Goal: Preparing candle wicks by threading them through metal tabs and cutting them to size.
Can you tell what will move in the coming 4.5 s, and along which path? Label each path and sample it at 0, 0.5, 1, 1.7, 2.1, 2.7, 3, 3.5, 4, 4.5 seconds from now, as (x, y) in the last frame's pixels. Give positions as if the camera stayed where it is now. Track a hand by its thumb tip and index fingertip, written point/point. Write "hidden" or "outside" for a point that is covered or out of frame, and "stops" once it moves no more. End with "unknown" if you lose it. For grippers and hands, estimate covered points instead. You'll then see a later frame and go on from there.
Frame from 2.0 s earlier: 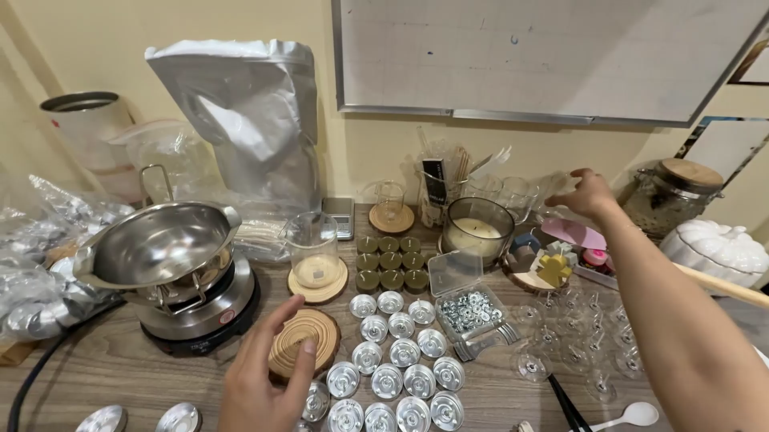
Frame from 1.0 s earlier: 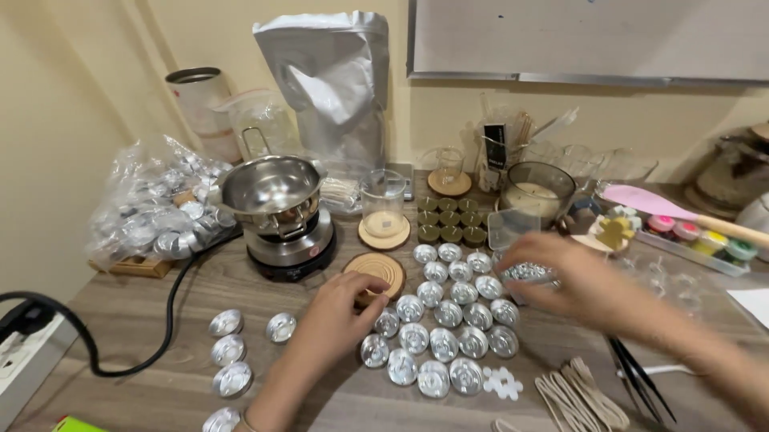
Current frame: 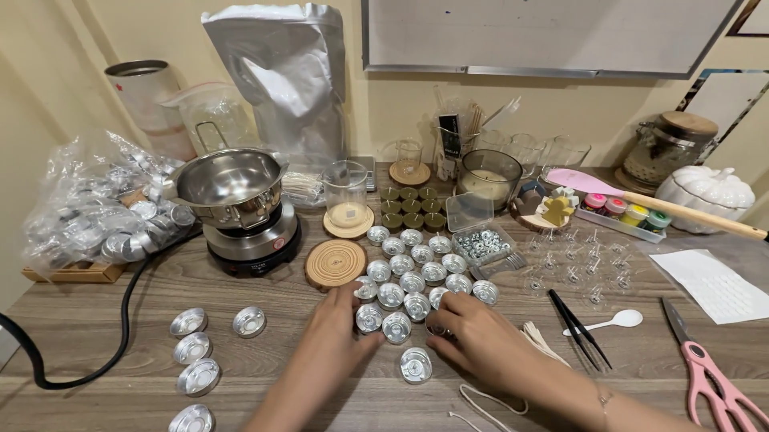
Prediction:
bundle of white wick string: (541, 343) (541, 343) (541, 343) (541, 343) (541, 358) (560, 352) (544, 345) (578, 377) (594, 386) (602, 384)
clear plastic box of wick tabs: (481, 244) (481, 244) (481, 244) (481, 244) (481, 244) (481, 244) (481, 244) (481, 244) (481, 244) (501, 240)
white sticker dots: (472, 353) (473, 352) (473, 352) (473, 352) (473, 352) (473, 352) (473, 352) (517, 350) (534, 338) (552, 326)
aluminium tealight cup: (416, 365) (416, 365) (416, 365) (416, 365) (430, 327) (419, 327) (414, 327) (419, 325) (419, 325) hidden
aluminium tealight cup: (396, 326) (394, 325) (394, 325) (394, 325) (389, 322) (382, 319) (386, 322) (386, 322) (386, 322) hidden
aluminium tealight cup: (369, 318) (369, 299) stops
aluminium tealight cup: (439, 325) (453, 317) stops
aluminium tealight cup: (249, 322) (249, 322) (250, 321) (328, 332) (320, 321) stops
left hand: (383, 339)/(358, 276) (382, 314)/(357, 267) (269, 338)/(235, 296) (344, 351)/(315, 302) (433, 369)/(431, 334) (423, 341)/(440, 324) (463, 368)/(454, 340) (530, 402)/(509, 343) (542, 352)/(552, 314) (491, 251)/(488, 247)
right hand: (433, 345)/(432, 326) (431, 407)/(434, 402) (423, 379)/(418, 361) outside/(500, 413) (493, 431)/(491, 417) (498, 368)/(486, 348) (534, 393)/(524, 367) outside/(553, 431) outside (548, 411)/(559, 414)

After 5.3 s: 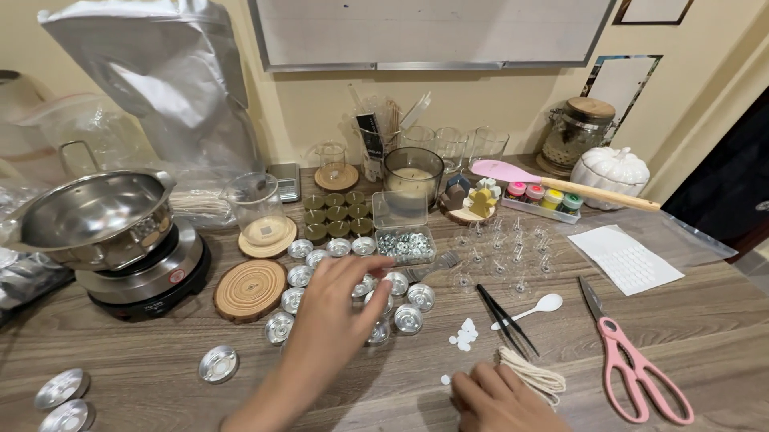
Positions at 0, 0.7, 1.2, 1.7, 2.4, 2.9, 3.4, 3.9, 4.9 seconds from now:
bundle of white wick string: (532, 376) (496, 377) (486, 377) (491, 363) (501, 382) (510, 386) (510, 385) (512, 387) (505, 375)
small metal wick tab: hidden hidden hidden (362, 318) (374, 319) (386, 331) (382, 326) (383, 331) (383, 341)
left hand: (390, 286)/(389, 266) (363, 319)/(372, 315) (360, 317)/(372, 316) (366, 330)/(365, 309) (362, 328)/(369, 323) (370, 336)/(374, 327) (373, 339)/(368, 329) (375, 340)/(379, 320) (379, 355)/(382, 332)
right hand: (465, 416)/(475, 409) (419, 234)/(420, 232) (403, 230)/(405, 226) (375, 316)/(368, 322) (380, 316)/(380, 313) (394, 323)/(390, 322) (388, 327)/(385, 322) (389, 331)/(381, 323) (398, 345)/(394, 331)

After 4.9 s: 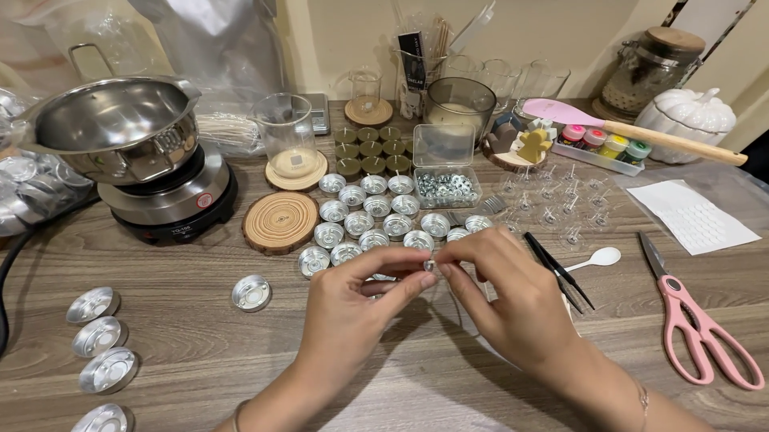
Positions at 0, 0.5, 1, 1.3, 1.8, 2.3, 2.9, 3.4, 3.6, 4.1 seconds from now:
bundle of white wick string: (566, 308) (567, 309) (567, 319) (568, 320) (568, 322) (567, 323) (493, 354) (563, 317) (562, 316) (486, 345)
right hand: (446, 270)/(445, 255) (444, 268)/(445, 254) (438, 266)/(437, 258) (440, 269)/(433, 265) (436, 275)/(434, 261) (437, 273)/(438, 262) (437, 270)/(421, 264) (438, 271)/(439, 255) (437, 273)/(435, 260) (438, 272)/(432, 257)

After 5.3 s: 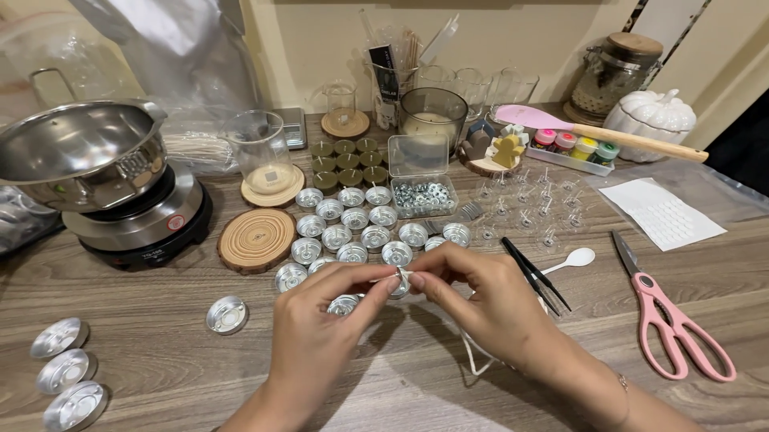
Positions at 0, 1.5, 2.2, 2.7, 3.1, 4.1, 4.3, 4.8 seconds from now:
pink-handled scissors: (652, 295) (652, 295) (670, 324) (709, 246) (464, 281) (435, 266) stops
bundle of white wick string: (478, 358) (523, 334) (520, 349) (521, 348) (505, 363) (495, 376) (499, 380) (488, 379)
small metal wick tab: (405, 277) (395, 273) (395, 278) (407, 289) (424, 309) (418, 312) stops
left hand: (388, 287)/(388, 271) (389, 288)/(390, 277) (385, 294)/(387, 278) (392, 305)/(396, 289) (412, 320)/(413, 304) (412, 327)/(413, 306) stops
right hand: (416, 284)/(413, 273) (558, 191)/(561, 191) (708, 358)/(698, 313) (693, 319)/(702, 279) (467, 309)/(460, 257) (436, 311)/(431, 264) (436, 317)/(427, 265) (436, 309)/(428, 265)

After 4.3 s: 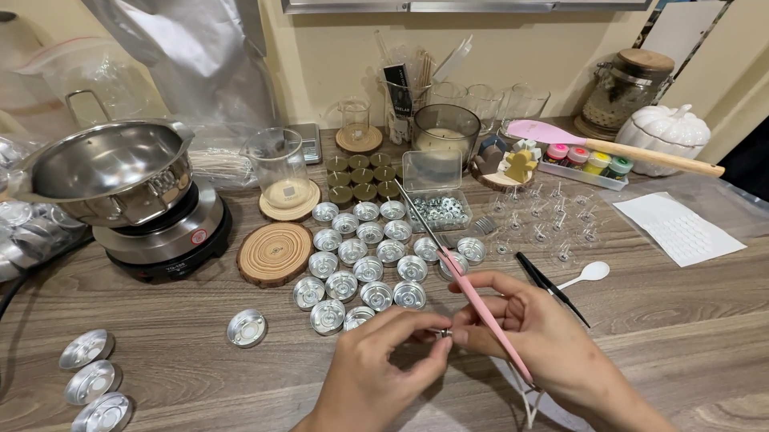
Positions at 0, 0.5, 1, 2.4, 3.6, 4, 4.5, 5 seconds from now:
pink-handled scissors: (464, 286) (464, 287) (467, 283) (464, 373) (468, 370) (467, 369) (468, 365) (463, 363)
bundle of white wick string: (529, 400) (518, 400) (511, 397) (540, 351) stops
small metal wick tab: (448, 332) (447, 329) (449, 325) (433, 307) (434, 305) (435, 311) stops
left hand: (443, 349)/(443, 326) (444, 344)/(443, 322) (439, 338)/(438, 321) (424, 321)/(426, 305) (424, 319)/(426, 303) (424, 323)/(425, 317) stops
right hand: (464, 335)/(453, 283) (464, 327)/(454, 283) (464, 326)/(458, 278) (465, 416)/(462, 401) (468, 420)/(463, 389) (467, 417)/(463, 384) (475, 410)/(463, 373) (462, 412)/(454, 385)

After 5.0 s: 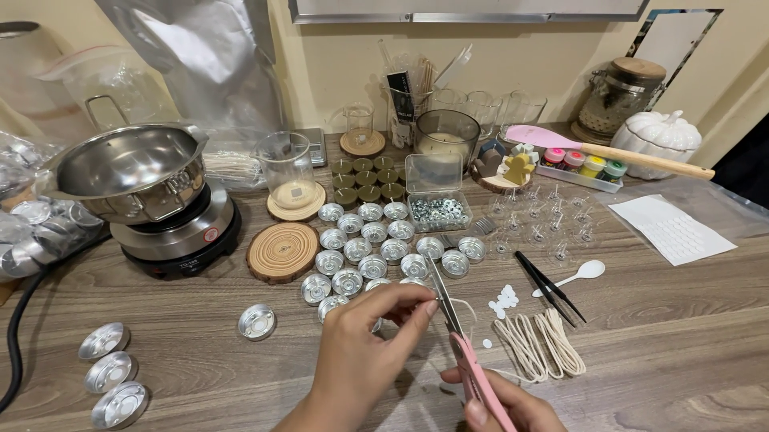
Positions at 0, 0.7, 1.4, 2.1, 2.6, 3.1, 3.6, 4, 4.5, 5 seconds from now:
pink-handled scissors: (464, 350) (459, 351) (455, 354) (526, 336) (522, 333) (530, 330) (529, 333) (527, 331) (529, 328) (533, 326)
bundle of white wick string: (537, 346) (540, 345) (537, 344) (557, 344) stops
small metal wick tab: (436, 299) (437, 302) (437, 305) (310, 314) (221, 320) hidden hidden hidden (249, 325) (249, 325)
left hand: (429, 312)/(430, 299) (427, 314)/(427, 304) (429, 314)/(431, 305) (323, 315)/(326, 310) (213, 321)/(213, 310) (230, 322)/(229, 323) (237, 323)/(233, 321) (247, 326)/(244, 318) (191, 308)/(185, 299) (234, 326)/(232, 312)
right hand: (463, 399)/(455, 375) (459, 401)/(454, 373) (456, 391)/(457, 360) (548, 363)/(491, 353) (525, 377)/(495, 349) (527, 374)/(500, 346) (527, 380)/(501, 350) (524, 379)/(497, 348) (523, 378)/(498, 346) (526, 373)/(505, 351)

